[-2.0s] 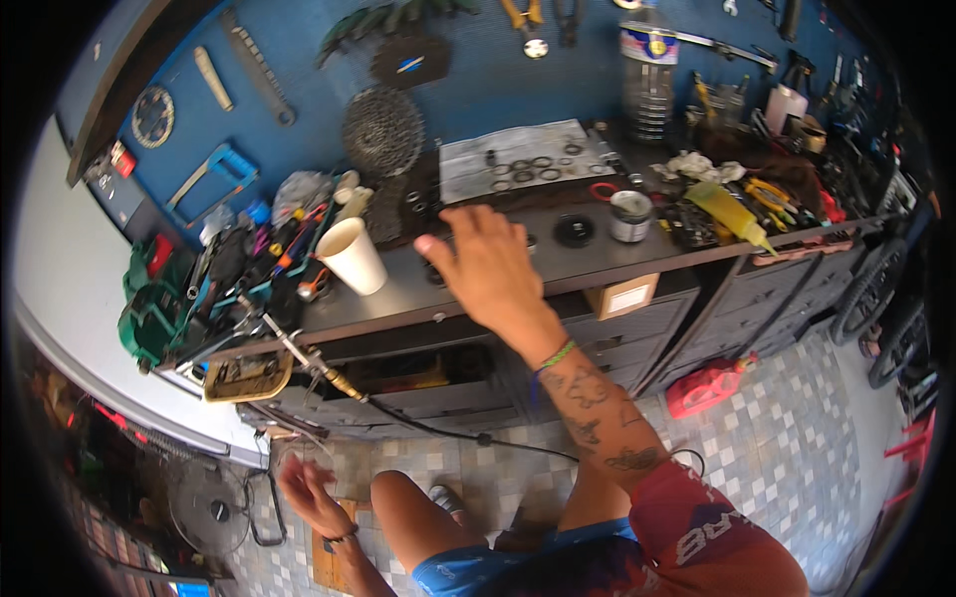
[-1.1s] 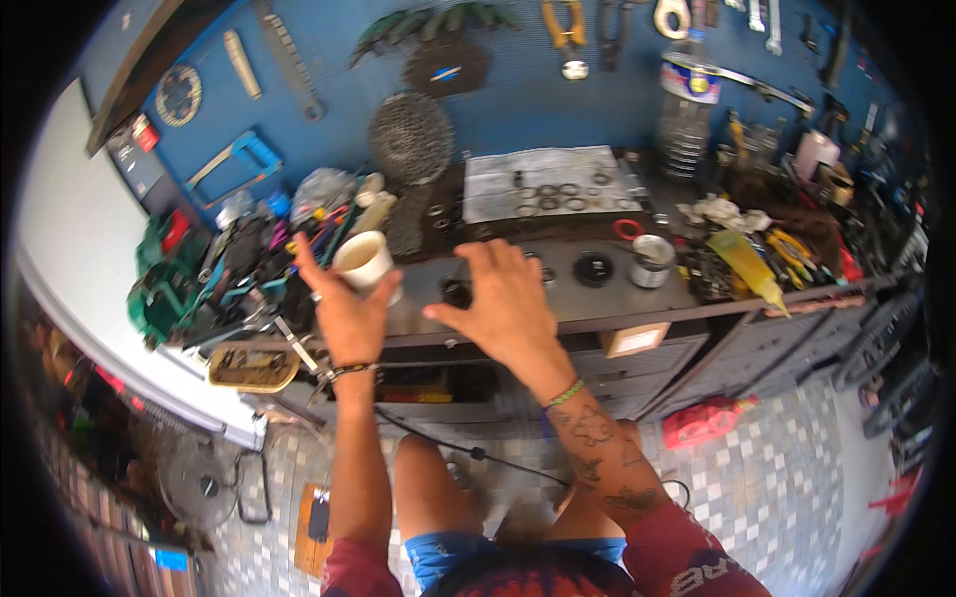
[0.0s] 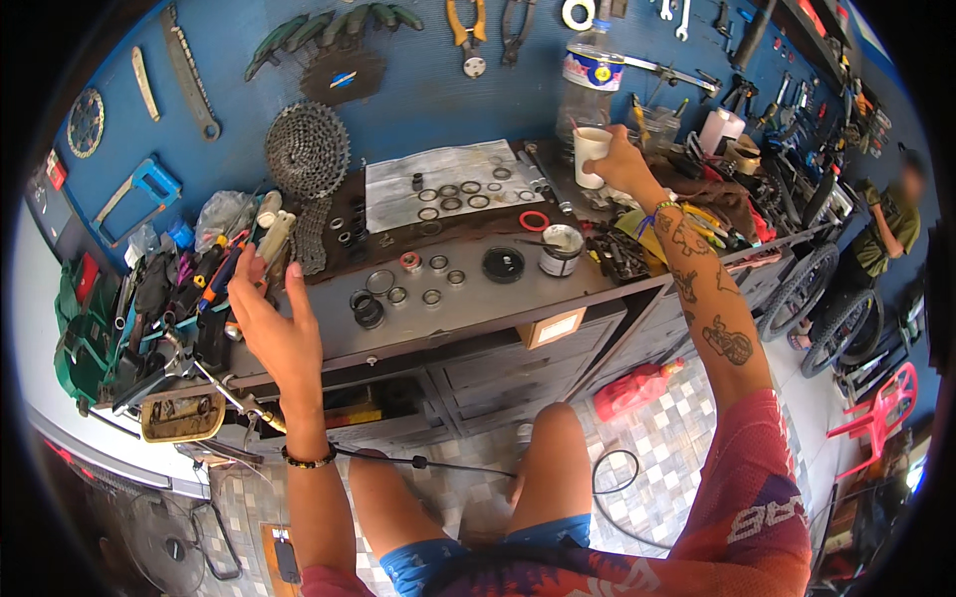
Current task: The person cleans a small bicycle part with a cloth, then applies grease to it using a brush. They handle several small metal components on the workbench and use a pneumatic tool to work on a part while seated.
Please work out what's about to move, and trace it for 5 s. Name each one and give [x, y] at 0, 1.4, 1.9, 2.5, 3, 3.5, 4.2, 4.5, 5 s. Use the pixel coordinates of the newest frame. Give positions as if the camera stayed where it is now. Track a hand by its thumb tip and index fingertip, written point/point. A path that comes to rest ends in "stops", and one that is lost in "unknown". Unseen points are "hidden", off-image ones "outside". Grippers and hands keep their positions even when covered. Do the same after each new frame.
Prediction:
small silver bearing: [456, 278] [457, 276] [404, 317] [451, 405] [479, 343] [473, 296] stops
thin black-handled grease brush: hidden hidden hidden hidden hidden hidden [442, 355] [304, 373] [248, 415]
left hand: [294, 265]/[253, 243] [311, 269]/[308, 268] [315, 313]/[320, 299] [428, 394]/[449, 389] [446, 381]/[462, 367] [390, 417]/[409, 409] [417, 414]/[402, 386] [330, 387]/[325, 381] [262, 411]/[263, 390]
right hand: [583, 166]/[611, 130] [464, 285]/[457, 265] [404, 339]/[409, 305] [461, 430]/[465, 399] [485, 361]/[487, 329] [525, 245]/[556, 209] [428, 358]/[455, 349] [363, 351]/[365, 314] [367, 336]/[360, 307]

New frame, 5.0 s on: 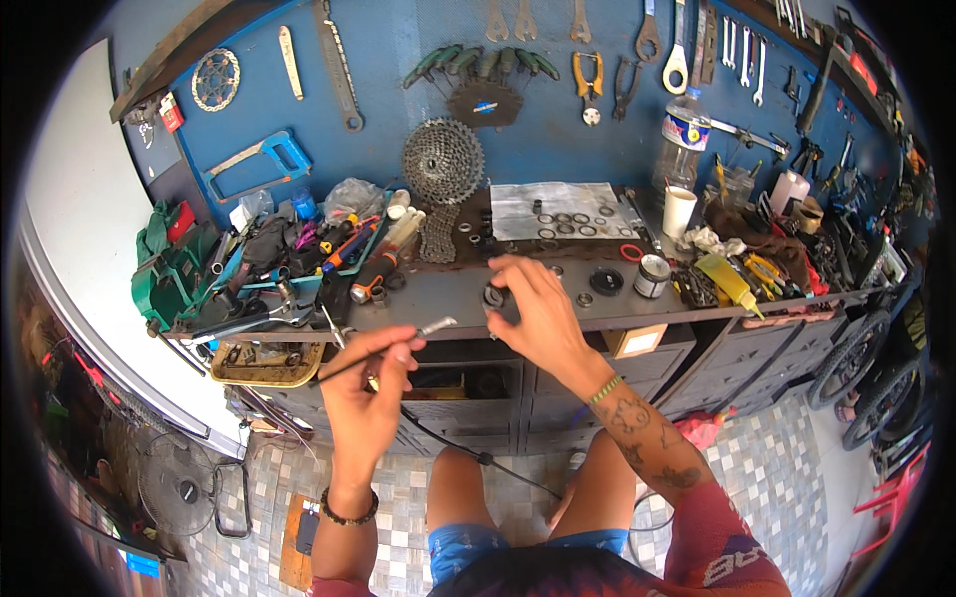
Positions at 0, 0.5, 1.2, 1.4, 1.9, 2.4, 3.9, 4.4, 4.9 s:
black cylindrical freehub body: [497, 297] [514, 318] [523, 327] [521, 329] [516, 336] [521, 344] [541, 359] stops
thin black-handled grease brush: [385, 349] [450, 396] [433, 355] [429, 355] [440, 387] [439, 385] [466, 414] [477, 422] [490, 429]
left hand: [401, 348]/[407, 331] [463, 380]/[473, 365] [466, 356]/[462, 343] [469, 355]/[462, 340] [475, 371]/[462, 354] [478, 374]/[465, 356] [504, 398]/[488, 379] [512, 400]/[501, 378] [513, 406]/[504, 389]
right hand: [493, 316]/[495, 289] [525, 341]/[509, 310] [531, 349]/[514, 320] [532, 350]/[514, 322] [529, 350]/[512, 324] [528, 362]/[513, 325] [540, 337]/[521, 342] [547, 324]/[524, 352] [550, 324]/[527, 350]

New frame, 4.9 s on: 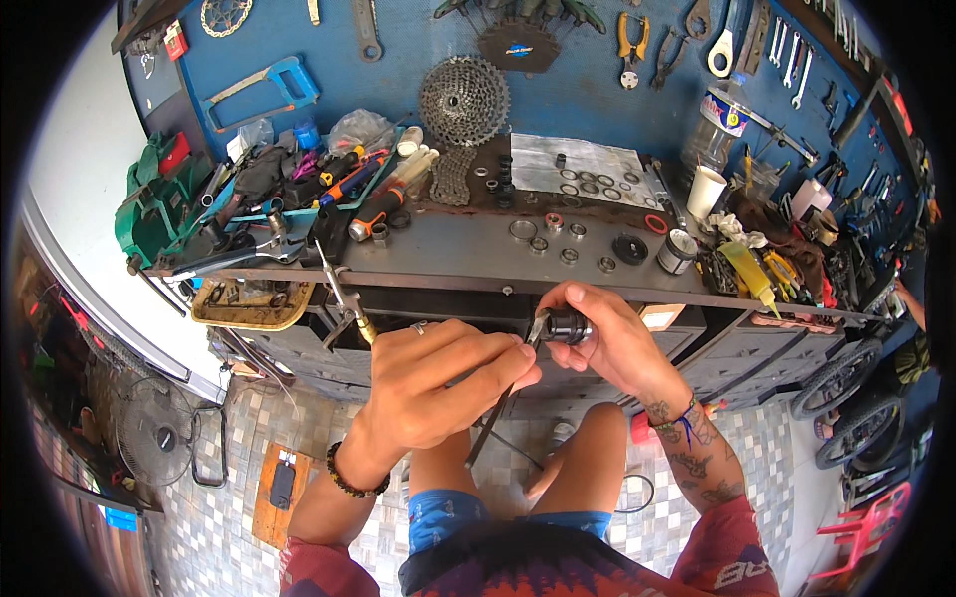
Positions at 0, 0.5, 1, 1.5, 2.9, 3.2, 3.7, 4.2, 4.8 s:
black cylindrical freehub body: [563, 325] [547, 327] [538, 274] [514, 263] [514, 266] [514, 266] [514, 266] hidden hidden
small silver bearing: [606, 264] [606, 264] [606, 264] [606, 264] [575, 235] [522, 247] [515, 247] hidden hidden
thin black-handled grease brush: [500, 400] [471, 317] [384, 192] [636, 158] hidden hidden hidden hidden hidden
left hand: [527, 375]/[523, 354] [512, 326]/[494, 318] [400, 185]/[410, 188] [657, 164]/[651, 159] [436, 226]/[427, 210] [438, 230]/[427, 212] [443, 229]/[431, 210] [456, 225]/[439, 207] [516, 229]/[513, 244]
right hand: [571, 287]/[540, 312] [553, 320]/[534, 310] [530, 295]/[535, 248] [494, 265]/[514, 226] [577, 252]/[572, 232] [527, 263]/[520, 242] [520, 257]/[511, 242] [532, 260]/[516, 242] [536, 249]/[534, 234]

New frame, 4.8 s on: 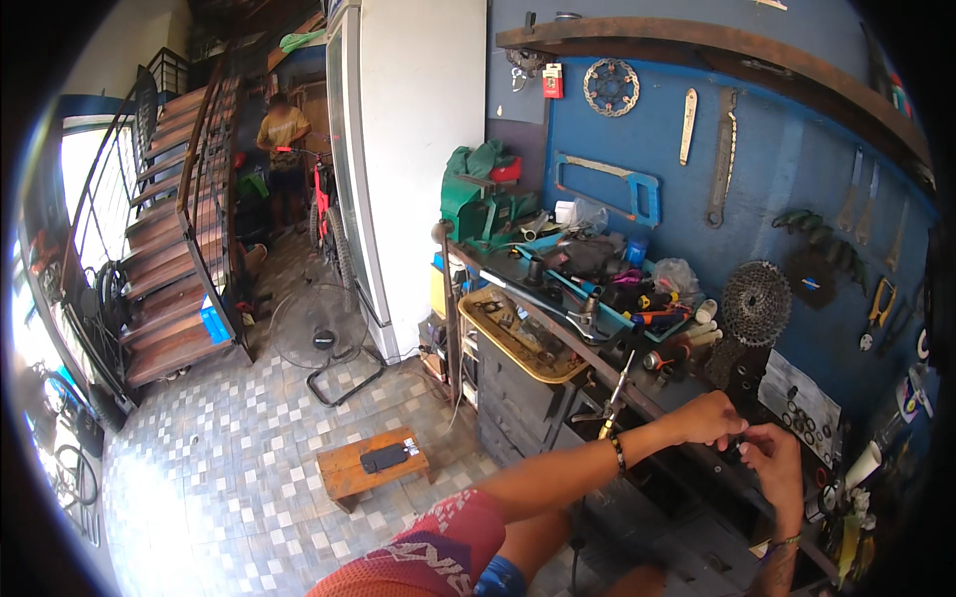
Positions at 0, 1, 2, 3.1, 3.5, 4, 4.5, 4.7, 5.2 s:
black-handled hammer with blue-wrapped head: hidden hidden hidden hidden hidden hidden hidden [869, 433] [666, 417]
left hand: [740, 427]/[730, 436] [732, 427]/[720, 433] [582, 596]/outside [502, 509]/[508, 510] [597, 582]/[608, 595] [511, 475]/[513, 478] [385, 487]/[389, 493] [428, 485]/[430, 490] [752, 487]/[761, 441]
right hand: [743, 449]/[747, 437] [739, 430]/[730, 435] [725, 447]/[739, 429] [721, 435]/[748, 413] outside unknown

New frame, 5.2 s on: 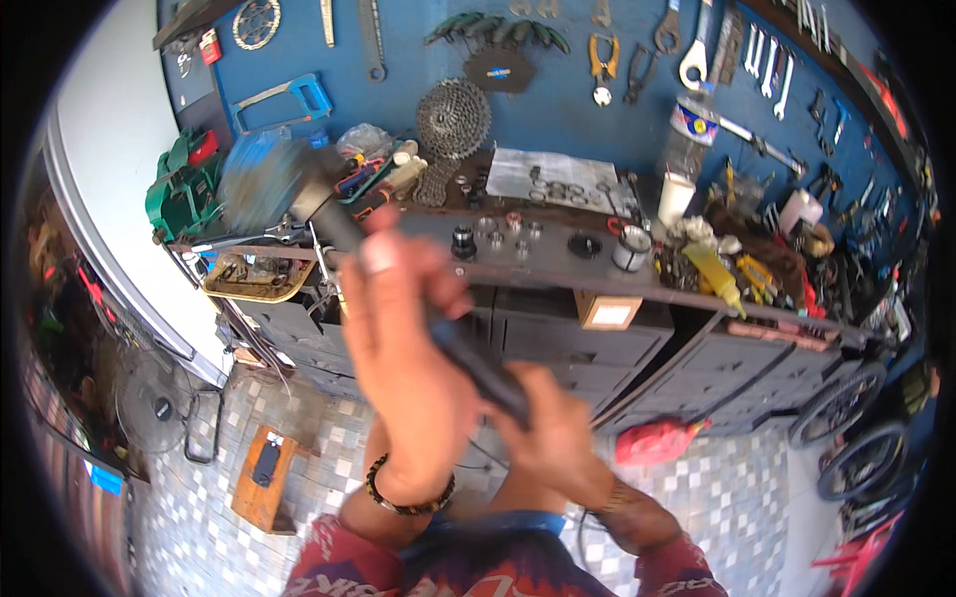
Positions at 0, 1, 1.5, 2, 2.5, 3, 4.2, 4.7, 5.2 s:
black cylindrical freehub body: [463, 242] [451, 239] [449, 236] [448, 236] [448, 237] [449, 237] hidden [432, 536] [431, 534]
small silver bearing: [463, 233] [450, 233] [448, 230] [448, 231] [447, 231] hidden hidden [424, 531] [423, 531]
black-handled hammer with blue-wrapped head: [373, 261] [344, 233] [332, 229] [330, 215] [330, 215] [334, 222] [292, 455] [348, 510] [373, 521]
left hand: [358, 261]/[394, 215] [415, 219]/[395, 242] [417, 216]/[394, 242] [428, 209]/[402, 231] [430, 208]/[404, 231] [428, 215]/[401, 239] [314, 476]/[308, 464] [364, 519]/[360, 505] [379, 532]/[383, 518]
right hand: [483, 415]/[504, 374] [442, 251]/[460, 239] stops

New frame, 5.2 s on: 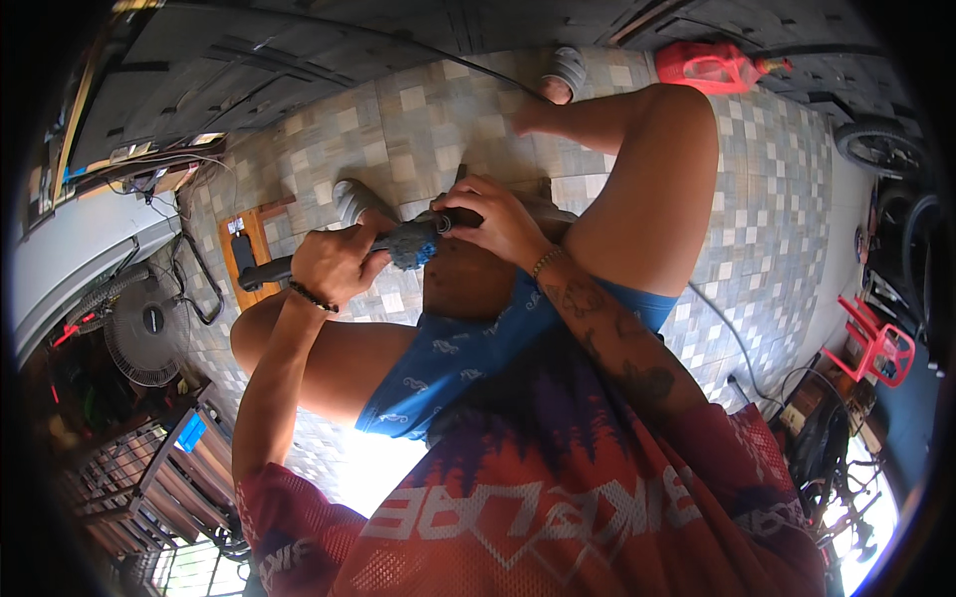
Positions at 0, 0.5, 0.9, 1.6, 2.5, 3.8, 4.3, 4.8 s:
black cylindrical freehub body: [456, 221] [454, 219] [455, 218] [454, 217] [441, 200] [452, 205] [452, 204] [444, 204]
black-handled hammer with blue-wrapped head: [351, 255] [350, 254] [354, 257] [356, 260] [293, 208] [351, 240] [351, 242] [316, 212]
left hand: [383, 255]/[379, 230] [376, 252]/[375, 228] [385, 256]/[376, 232] [388, 254]/[378, 231] [337, 194]/[313, 204] [394, 232]/[366, 217] [394, 232]/[366, 223] [359, 198]/[333, 209]
right hand: [450, 234]/[438, 208] [447, 235]/[436, 207] [451, 233]/[435, 208] [451, 233]/[435, 206] [441, 207]/[434, 181] [445, 222]/[435, 193] [445, 223]/[437, 191] [442, 210]/[435, 189]

